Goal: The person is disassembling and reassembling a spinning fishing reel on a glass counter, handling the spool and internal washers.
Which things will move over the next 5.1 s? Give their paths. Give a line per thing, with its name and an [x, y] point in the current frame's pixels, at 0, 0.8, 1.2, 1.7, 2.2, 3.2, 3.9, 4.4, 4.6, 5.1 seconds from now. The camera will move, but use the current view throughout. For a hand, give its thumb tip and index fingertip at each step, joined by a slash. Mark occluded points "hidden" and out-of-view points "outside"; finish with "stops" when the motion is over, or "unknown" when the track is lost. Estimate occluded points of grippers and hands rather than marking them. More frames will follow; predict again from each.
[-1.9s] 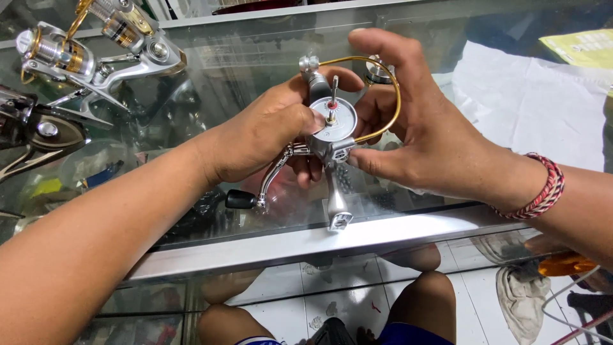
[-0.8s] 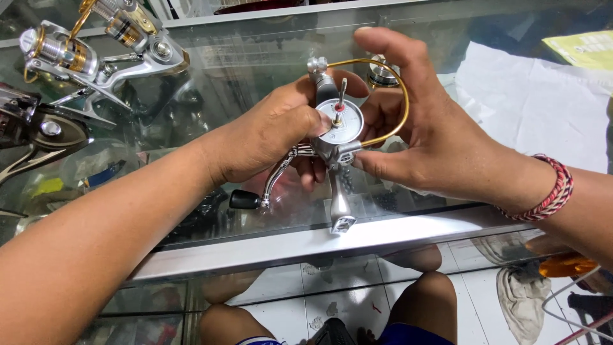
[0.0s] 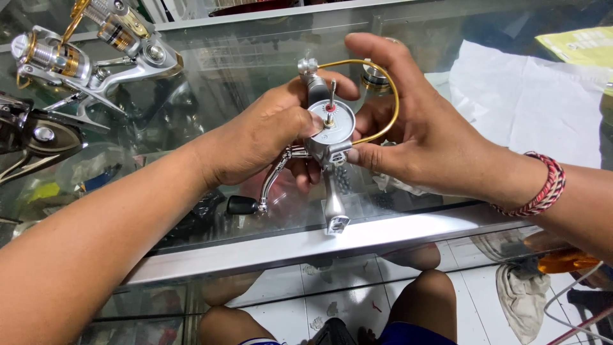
silver spinning reel body with gold bail: [329, 130] [328, 129] [326, 128] [325, 129] [322, 131] [437, 283] [418, 246] [423, 246] [421, 249] [417, 265]
left hand: [325, 122]/[352, 99] [318, 122]/[347, 106] [316, 124]/[346, 110] [313, 124]/[340, 109] [313, 126]/[326, 80] outside outside/[244, 318] outside outside outside
right hand: [347, 156]/[346, 45] [349, 159]/[351, 37] [347, 158]/[349, 36] [347, 157]/[353, 29] [455, 199]/[428, 157] outside outside/[540, 337] outside outside outside

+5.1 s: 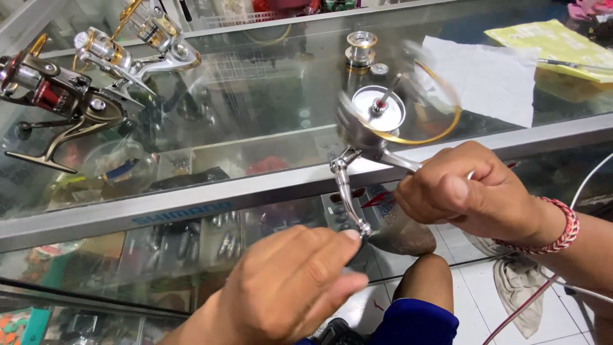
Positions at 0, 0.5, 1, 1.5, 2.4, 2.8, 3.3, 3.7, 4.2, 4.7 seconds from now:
silver spinning reel body with gold bail: [374, 120] [408, 110] [392, 114] [332, 81] [311, 88] [310, 95] [305, 91] stops
silver and gold spool: [360, 48] [360, 48] [360, 48] [360, 48] [360, 45] [367, 22] [351, 40] [345, 46] [342, 48] [342, 51]
left hand: [362, 283]/[353, 241] [289, 184]/[295, 182] [349, 216]/[329, 141] [343, 114]/[354, 62] [316, 108]/[330, 91] [310, 112]/[302, 109] [314, 103]/[301, 103] [314, 103]/[299, 101] [314, 104]/[306, 103] [312, 108]/[306, 103]
right hand: [447, 185]/[468, 211] [494, 196]/[504, 213] [436, 206]/[454, 218] [401, 178]/[371, 148] [352, 52]/[345, 32] [380, 5]/outside [366, 27]/[335, 19] [353, 27]/[329, 26] [351, 31]/[330, 21] [354, 64]/[338, 31]

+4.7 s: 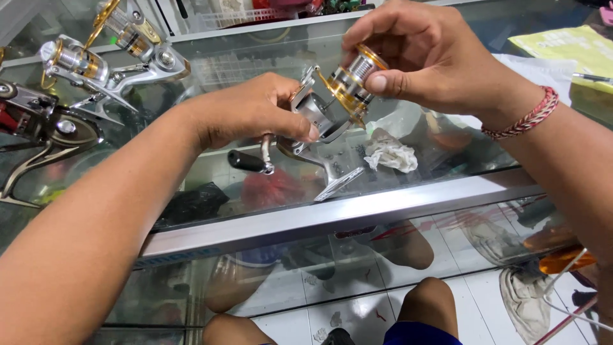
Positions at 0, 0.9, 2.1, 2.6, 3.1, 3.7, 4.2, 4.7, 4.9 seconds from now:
silver spinning reel body with gold bail: [307, 119] [300, 125] [252, 114] [276, 123] [240, 103] [267, 101] [267, 90] stops
silver and gold spool: [356, 78] [353, 86] [366, 102] [366, 102] [366, 102] [366, 102] [366, 102] [366, 102] [370, 122]
crumpled white tissue: [391, 153] [391, 153] [392, 142] [341, 98] [361, 73] [370, 90] [377, 73] [389, 44] [383, 78]
left hand: [317, 136]/[309, 129] [297, 146]/[288, 137] [266, 117]/[270, 109] [288, 132]/[302, 120] [255, 91]/[253, 78] [310, 93]/[263, 43] [230, 119]/[259, 40] [365, 170]/[334, 78] [376, 160]/[353, 93]
right hand: [368, 89]/[349, 48] [339, 97]/[343, 68] [391, 163]/[370, 161] [336, 102]/[335, 91] [364, 60]/[346, 64] [377, 79]/[358, 91] [376, 68]/[354, 54] [396, 28]/[371, 28] [384, 67]/[371, 79]

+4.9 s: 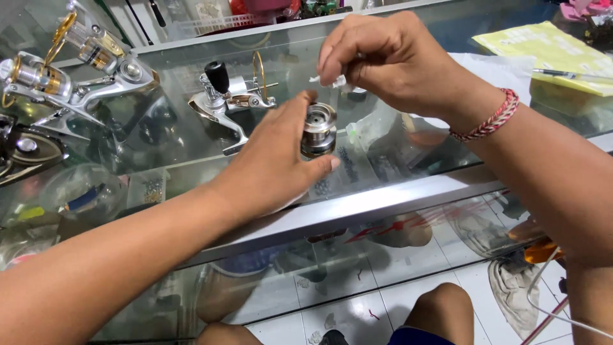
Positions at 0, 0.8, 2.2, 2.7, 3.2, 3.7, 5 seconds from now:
silver and gold spool: [318, 127] [309, 132] [310, 168] [293, 163] [290, 160] [292, 161] [330, 156]
crumpled white tissue: [340, 81] [342, 101] [381, 114] [383, 120] hidden hidden hidden
left hand: [340, 162]/[316, 96] [335, 162]/[331, 156] [343, 191]/[335, 174] [335, 185]/[345, 161] [334, 180]/[356, 147] [334, 180]/[359, 136] [317, 159]/[331, 80]
right hand: [340, 71]/[327, 83] [339, 126]/[327, 91] [372, 114]/[368, 114] [366, 125]/[356, 121] [362, 107]/[360, 95] [347, 139]/[339, 115] [322, 188]/[317, 144]

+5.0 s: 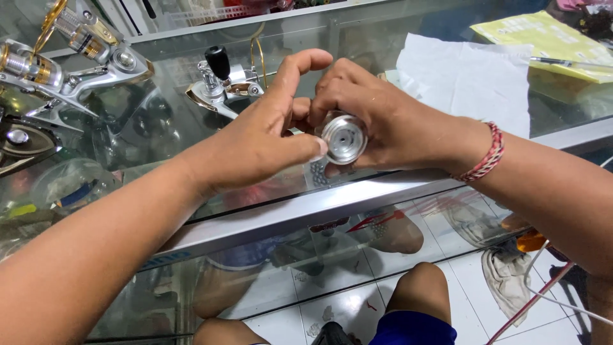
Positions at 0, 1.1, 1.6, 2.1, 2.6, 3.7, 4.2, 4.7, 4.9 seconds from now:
silver and gold spool: [342, 139] [331, 137] [330, 133] [331, 133] [331, 139] [335, 119] [331, 134] stops
left hand: [321, 147]/[334, 66] [335, 137]/[328, 79] [332, 130]/[332, 76] [311, 127]/[331, 79] [311, 143]/[333, 80] [318, 127]/[330, 78] [316, 135]/[327, 79] [330, 135]/[332, 86] [330, 132]/[332, 82]
right hand: [325, 177]/[320, 133] [313, 156]/[306, 123] [309, 160]/[302, 123] [310, 163]/[311, 127] [311, 168]/[310, 129] [309, 152]/[330, 106] [320, 173]/[308, 114] [312, 168]/[325, 124] [311, 160]/[322, 124]

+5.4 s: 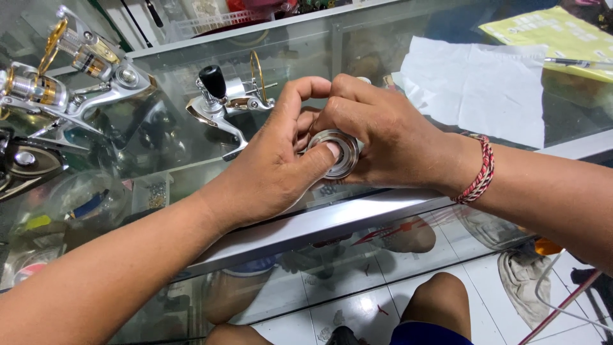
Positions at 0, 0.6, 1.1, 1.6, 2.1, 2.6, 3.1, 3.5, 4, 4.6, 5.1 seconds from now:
silver and gold spool: [333, 153] [333, 156] [334, 141] [331, 155] [332, 154] [330, 160] [333, 173] [333, 170] [334, 171] [339, 156] [334, 157]
left hand: [337, 147]/[337, 90] [340, 150]/[339, 99] [328, 147]/[317, 89] [328, 156]/[325, 92] [334, 153]/[333, 89] [331, 154]/[338, 95] [338, 170]/[344, 97] [333, 166]/[343, 91] [334, 164]/[346, 97] [328, 157]/[338, 91] [331, 150]/[331, 88]
right hand: [309, 167]/[323, 137] [311, 168]/[317, 137] [314, 184]/[318, 122] [306, 181]/[320, 140] [307, 172]/[322, 140] [312, 175]/[320, 142] [320, 177]/[331, 148] [313, 178]/[330, 149] [317, 177]/[328, 147] [316, 194]/[326, 142] [309, 181]/[318, 144]

